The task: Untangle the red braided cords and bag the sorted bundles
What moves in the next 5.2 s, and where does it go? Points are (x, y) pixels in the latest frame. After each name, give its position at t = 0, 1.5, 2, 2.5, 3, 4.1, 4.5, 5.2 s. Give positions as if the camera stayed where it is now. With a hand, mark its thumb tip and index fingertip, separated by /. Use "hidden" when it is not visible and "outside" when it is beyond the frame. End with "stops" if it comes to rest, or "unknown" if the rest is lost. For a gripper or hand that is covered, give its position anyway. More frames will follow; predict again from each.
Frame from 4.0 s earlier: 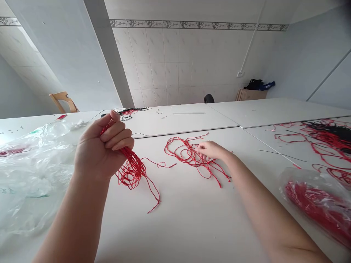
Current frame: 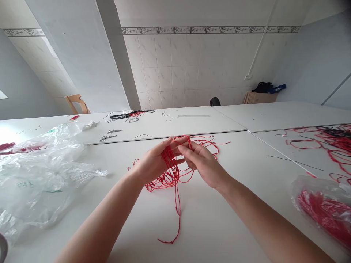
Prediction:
bundle of red braided cords: (170, 167) (173, 165) (159, 164) (132, 161) (172, 165) (150, 166) (139, 163) (171, 168)
left hand: (173, 136)/(190, 139) (170, 137)/(189, 140) (140, 124)/(159, 123) (128, 121)/(141, 114) (172, 137)/(191, 138) (149, 126)/(169, 128) (132, 121)/(151, 117) (170, 135)/(190, 136)
right hand: (180, 146)/(177, 151) (205, 127)/(203, 141) (239, 121)/(238, 116) (244, 118)/(243, 114) (175, 155)/(174, 158) (248, 119)/(254, 117) (268, 116)/(276, 110) (172, 157)/(173, 162)

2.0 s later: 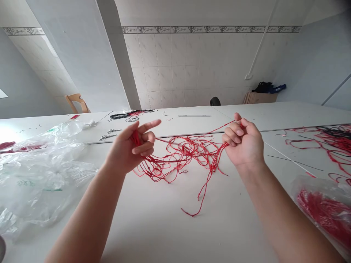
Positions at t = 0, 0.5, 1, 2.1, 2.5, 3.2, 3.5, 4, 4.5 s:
bundle of red braided cords: (159, 164) (132, 160) (172, 165) (150, 166) (138, 163) (171, 167) (172, 166) (178, 166) (211, 161)
left hand: (139, 123)/(158, 122) (128, 121)/(141, 113) (172, 137)/(190, 137) (149, 125)/(168, 128) (132, 121)/(151, 116) (170, 134)/(189, 136) (171, 135)/(190, 137) (170, 138)/(188, 139) (140, 124)/(154, 120)
right hand: (238, 121)/(237, 116) (243, 118)/(243, 114) (175, 154)/(174, 157) (247, 118)/(254, 117) (268, 115)/(275, 110) (171, 156)/(173, 161) (169, 159)/(175, 164) (180, 148)/(180, 156) (235, 118)/(238, 124)

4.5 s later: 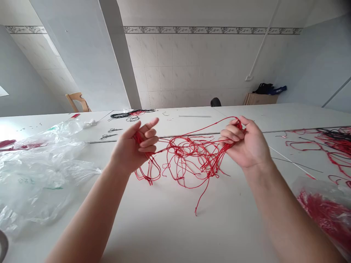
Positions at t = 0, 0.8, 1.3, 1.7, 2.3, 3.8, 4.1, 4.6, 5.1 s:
bundle of red braided cords: (211, 161) (225, 158) (192, 165) (200, 168) (205, 167) (190, 170) (191, 170) (198, 174) (182, 176)
left hand: (142, 123)/(155, 120) (126, 119)/(133, 112) (172, 135)/(190, 137) (169, 134)/(190, 136) (159, 126)/(180, 128) (170, 134)/(190, 137) (173, 137)/(191, 139) (168, 132)/(188, 135) unknown
right hand: (236, 119)/(239, 124) (236, 118)/(243, 124) (174, 155)/(174, 161) (200, 135)/(204, 143) (197, 132)/(195, 144) (171, 154)/(180, 164) (173, 157)/(180, 164) (192, 135)/(192, 147) (169, 158)/(176, 178)

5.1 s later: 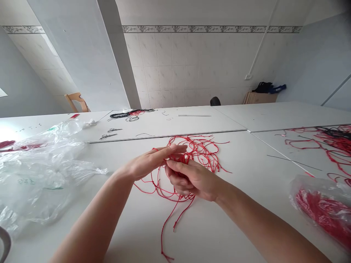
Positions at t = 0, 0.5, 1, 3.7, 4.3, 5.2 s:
bundle of red braided cords: (181, 175) (245, 162) (197, 165) (115, 166) (118, 166) (126, 166)
right hand: (168, 158)/(175, 177) (276, 98)/(279, 125) (192, 139)/(181, 146) (180, 148)/(181, 152) unknown

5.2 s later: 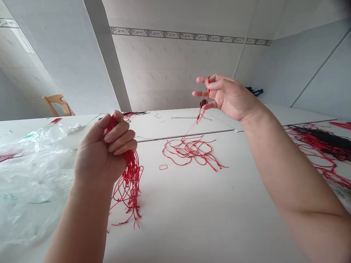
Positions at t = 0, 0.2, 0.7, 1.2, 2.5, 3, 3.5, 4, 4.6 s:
bundle of red braided cords: (131, 168) (141, 170) (165, 163) (171, 161) (164, 164) (169, 164) stops
single red braided cord: (204, 106) (202, 128) (172, 133) (177, 144) hidden hidden hidden hidden hidden
left hand: (114, 118)/(116, 118) (138, 124)/(138, 126) (164, 133)/(173, 138) (170, 134)/(182, 132) (165, 130)/(172, 132) (172, 137)/(184, 135) (178, 143)/(183, 133) (179, 149)/(185, 133) (179, 150)/(184, 133)
right hand: (207, 84)/(208, 86) (187, 102)/(187, 103) (173, 130)/(177, 133) (180, 138)/(182, 143) (200, 121)/(197, 130) (181, 137)/(181, 147) (183, 138)/(185, 143) (185, 133)/(183, 140) (177, 141)/(180, 147)

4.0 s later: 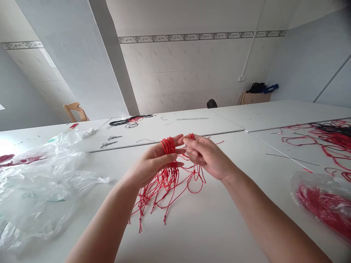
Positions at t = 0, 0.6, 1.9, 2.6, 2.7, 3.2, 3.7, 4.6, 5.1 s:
bundle of red braided cords: (169, 171) (170, 171) (172, 169) (174, 170) (174, 170) (176, 167) (193, 151) (182, 167) (183, 168)
left hand: (179, 154)/(185, 137) (180, 154)/(186, 137) (168, 144)/(182, 136) (176, 150)/(186, 139) (177, 150)/(186, 140) (169, 143)/(178, 137) (140, 131)/(145, 119) (170, 143)/(182, 137) (168, 144)/(183, 139)
right hand: (185, 137)/(184, 144) (178, 145)/(181, 151) (193, 134)/(196, 140) (175, 150)/(177, 152) (175, 151)/(177, 154) (195, 133)/(196, 138) (239, 111)/(248, 114) (179, 142)/(185, 152) (179, 145)/(183, 151)

